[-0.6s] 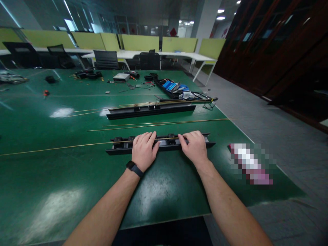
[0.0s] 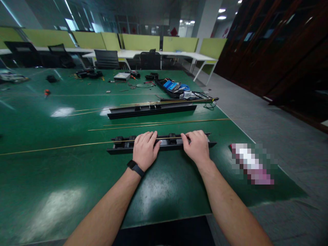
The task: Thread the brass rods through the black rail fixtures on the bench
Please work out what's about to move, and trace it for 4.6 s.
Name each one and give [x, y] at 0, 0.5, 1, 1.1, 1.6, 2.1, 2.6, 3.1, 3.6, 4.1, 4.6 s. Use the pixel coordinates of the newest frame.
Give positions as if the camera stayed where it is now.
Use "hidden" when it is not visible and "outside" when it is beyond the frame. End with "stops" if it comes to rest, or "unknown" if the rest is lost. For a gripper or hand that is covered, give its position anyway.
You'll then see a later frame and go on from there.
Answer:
long thin brass rod: [104, 142] [105, 142] [106, 142] [106, 142] [107, 142] [108, 142] [110, 142] [111, 142] stops

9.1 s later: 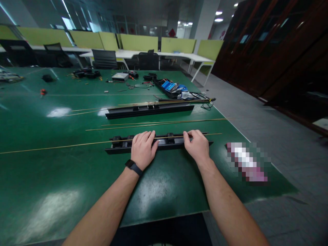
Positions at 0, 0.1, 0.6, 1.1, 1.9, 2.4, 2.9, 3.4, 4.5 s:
long thin brass rod: [114, 141] [114, 141] [115, 141] [115, 141] [117, 141] [118, 140] [123, 141] [127, 140] [130, 140]

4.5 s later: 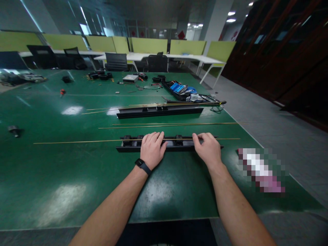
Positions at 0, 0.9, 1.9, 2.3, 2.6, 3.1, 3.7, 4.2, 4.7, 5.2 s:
long thin brass rod: [139, 140] [142, 140] [143, 140] [143, 140] [144, 140] [146, 140] [149, 140] [152, 140] [153, 140] [155, 140]

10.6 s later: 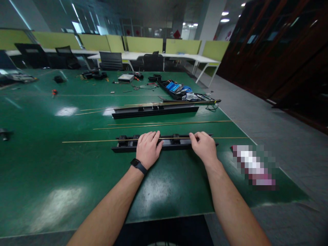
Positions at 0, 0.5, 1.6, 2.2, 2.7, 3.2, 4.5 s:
long thin brass rod: [159, 139] [160, 139] [160, 138] [161, 139] [162, 139] [164, 139] [169, 138]

